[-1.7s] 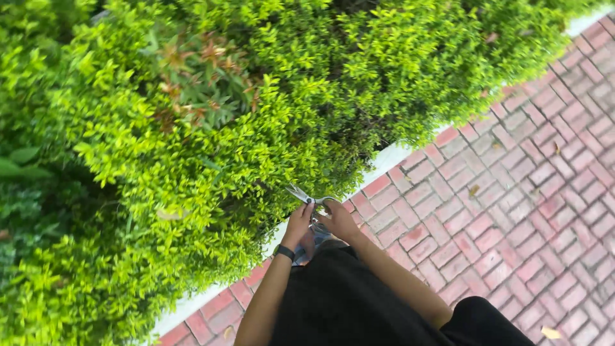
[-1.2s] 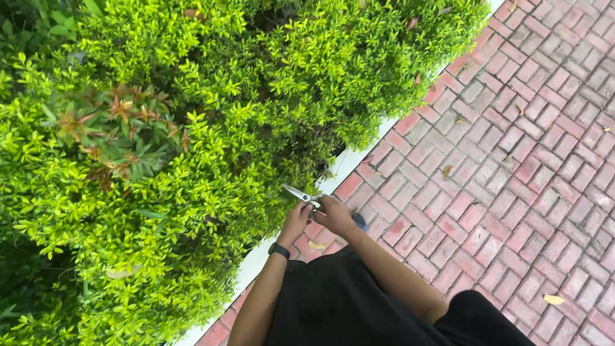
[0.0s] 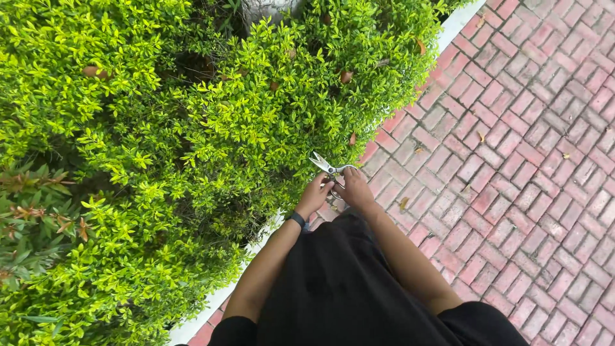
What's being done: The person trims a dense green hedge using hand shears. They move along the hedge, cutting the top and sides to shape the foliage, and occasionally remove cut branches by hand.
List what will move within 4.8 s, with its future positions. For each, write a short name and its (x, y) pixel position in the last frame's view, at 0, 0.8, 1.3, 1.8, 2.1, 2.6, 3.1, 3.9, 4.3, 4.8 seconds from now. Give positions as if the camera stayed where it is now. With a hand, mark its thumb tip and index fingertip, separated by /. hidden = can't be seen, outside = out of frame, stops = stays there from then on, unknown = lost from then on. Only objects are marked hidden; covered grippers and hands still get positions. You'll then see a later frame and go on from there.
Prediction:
silver hand shears: (332, 171) (370, 116) (359, 115) (350, 111) (355, 112) (350, 114) (373, 102) (402, 42) (395, 39) (390, 45)
left hand: (333, 183)/(330, 176) (337, 134)/(330, 128) (339, 125)/(335, 122) (331, 124)/(330, 120) (332, 124)/(332, 121) (332, 122)/(332, 119) (322, 132)/(314, 125) (376, 59)/(353, 63) (366, 62)/(362, 63) (361, 60)/(359, 62)
right hand: (333, 183)/(343, 173) (380, 124)/(376, 98) (370, 124)/(363, 96) (362, 114)/(352, 95) (366, 116)/(364, 103) (362, 120)/(362, 106) (384, 110)/(386, 101) (414, 48)/(413, 30) (407, 44)/(401, 25) (401, 50)/(397, 29)

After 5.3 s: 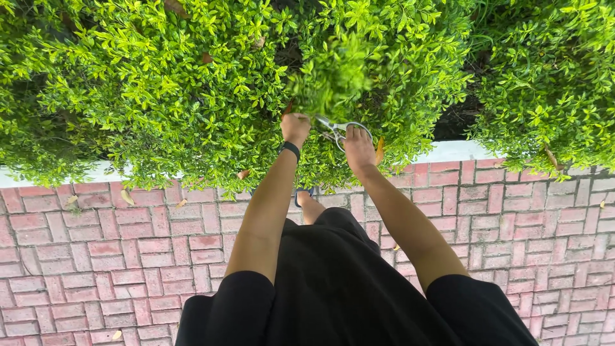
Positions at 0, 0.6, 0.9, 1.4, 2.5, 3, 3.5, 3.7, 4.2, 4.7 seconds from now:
silver hand shears: (335, 129) (357, 122) (352, 113) (359, 117) (352, 126) (345, 153) (341, 182) (347, 188) (341, 185) (318, 171)
left hand: (308, 118)/(308, 118) (332, 108)/(327, 81) (327, 102)/(329, 96) (295, 99)/(295, 96) (328, 114)/(330, 110) (293, 134)/(287, 130) (305, 170)/(303, 153) (321, 179)/(325, 157) (302, 155)/(305, 151) (298, 154)/(298, 150)
right hand: (342, 142)/(351, 125) (358, 141)/(377, 122) (354, 132)/(371, 113) (360, 135)/(373, 123) (357, 141)/(367, 128) (349, 169)/(361, 156) (341, 198)/(355, 188) (348, 205)/(362, 195) (343, 201)/(356, 189) (319, 187)/(334, 171)

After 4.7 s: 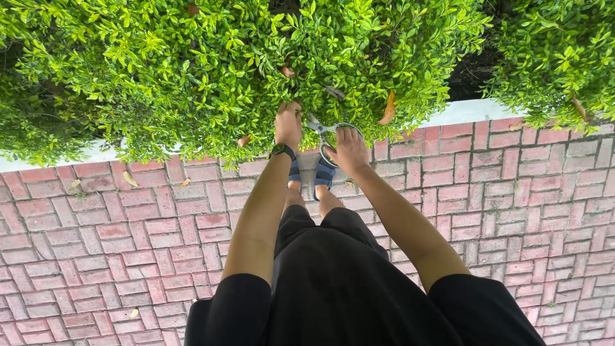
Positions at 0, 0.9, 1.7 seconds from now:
silver hand shears: (322, 130) (389, 141) (368, 116)
left hand: (300, 113)/(299, 108) (355, 118)/(332, 98) (344, 113)/(343, 108)
right hand: (324, 148)/(339, 129) (386, 161)/(406, 146) (373, 134)/(384, 112)

